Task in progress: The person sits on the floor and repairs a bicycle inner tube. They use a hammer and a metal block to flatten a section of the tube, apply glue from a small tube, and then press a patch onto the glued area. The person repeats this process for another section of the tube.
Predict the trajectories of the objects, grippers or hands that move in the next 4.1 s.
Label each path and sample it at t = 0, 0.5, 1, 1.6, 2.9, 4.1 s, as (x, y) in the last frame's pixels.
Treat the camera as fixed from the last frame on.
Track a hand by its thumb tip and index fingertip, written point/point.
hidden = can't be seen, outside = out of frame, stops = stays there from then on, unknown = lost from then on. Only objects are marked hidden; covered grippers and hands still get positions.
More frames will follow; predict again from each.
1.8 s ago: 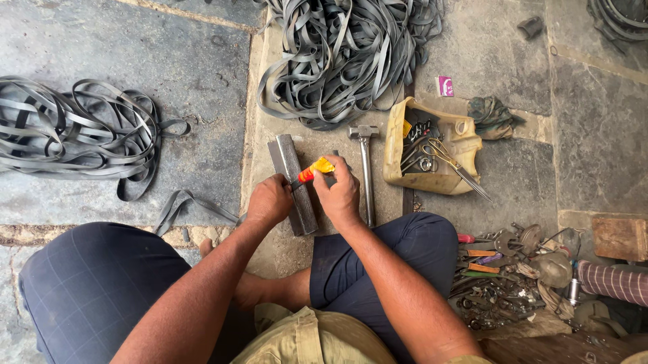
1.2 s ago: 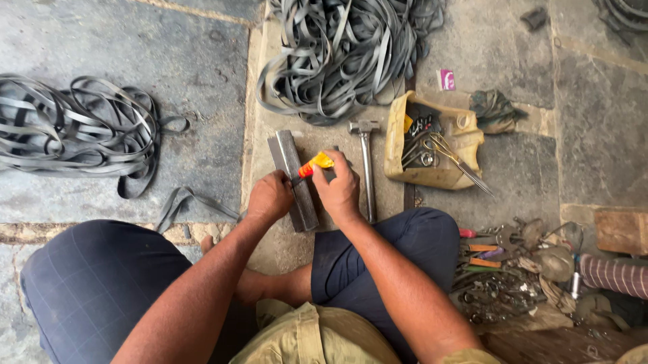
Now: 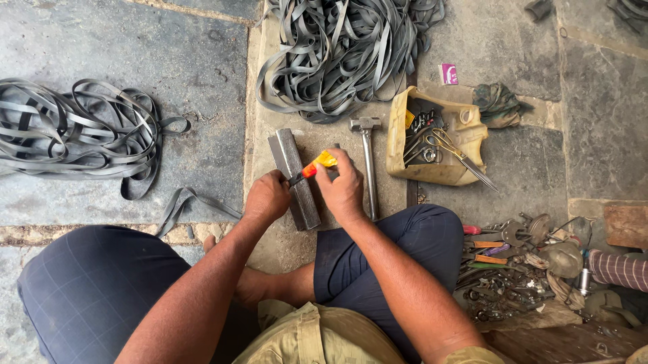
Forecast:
yellow and red glue tube: (318, 164) (426, 140) (373, 143) (317, 163) (318, 164) (408, 160)
right hand: (321, 165)/(330, 151) (425, 133)/(426, 124) (380, 140)/(387, 120) (319, 163)/(329, 148) (320, 164)/(330, 149) (403, 147)/(405, 155)

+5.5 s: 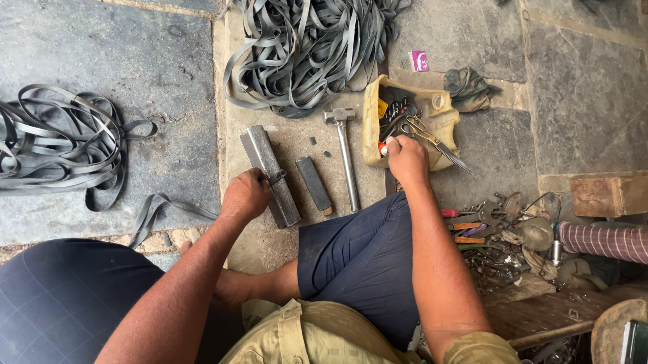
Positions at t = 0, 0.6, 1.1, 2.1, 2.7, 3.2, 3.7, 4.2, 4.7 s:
gray rubber inner tube strip: (274, 178) (274, 177) (272, 180) (274, 178) (272, 180) (271, 181) (272, 180) (274, 180) (258, 151)
left hand: (265, 181)/(261, 182) (264, 180)/(262, 181) (265, 182)/(262, 183) (267, 183)/(262, 186) (268, 182)/(263, 184) (266, 182)/(261, 185) (267, 182)/(261, 185) (268, 183)/(262, 186) (255, 156)/(256, 161)
right hand: (389, 138)/(392, 144) (301, 187)/(291, 167) (291, 194)/(279, 174) (296, 187)/(283, 170) (296, 192)/(279, 173) (296, 192)/(279, 173) (297, 192)/(281, 173) (301, 196)/(285, 182) (298, 191)/(286, 173)

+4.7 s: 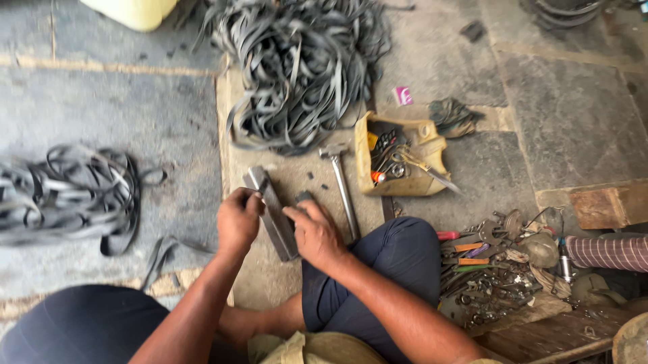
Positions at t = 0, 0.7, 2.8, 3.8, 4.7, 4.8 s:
gray rubber inner tube strip: (259, 190) (239, 153) (263, 170) (256, 162) (318, 199) (322, 202)
left hand: (257, 195)/(259, 199) (235, 160)/(240, 162) (257, 176)/(258, 180) (255, 172)/(260, 172) (302, 206)/(306, 202) (304, 209)/(307, 204)
right hand: (298, 225)/(286, 209) (247, 257)/(242, 212) outside (255, 271)/(255, 224) (323, 211)/(313, 198) (322, 213)/(314, 193)

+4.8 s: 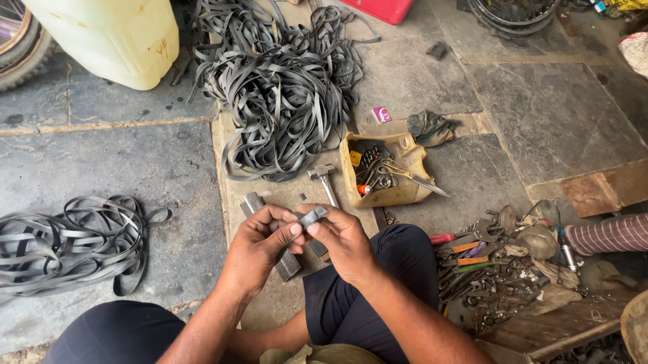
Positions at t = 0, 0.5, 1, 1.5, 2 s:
gray rubber inner tube strip: (310, 217) (315, 225) (319, 228) (319, 232) (318, 236)
left hand: (294, 225)/(296, 221) (300, 234)/(299, 224) (303, 238)/(303, 229) stops
right hand: (312, 227)/(303, 211) (314, 235)/(308, 220) (314, 239)/(312, 223) (316, 242)/(315, 227) (315, 244)/(316, 231)

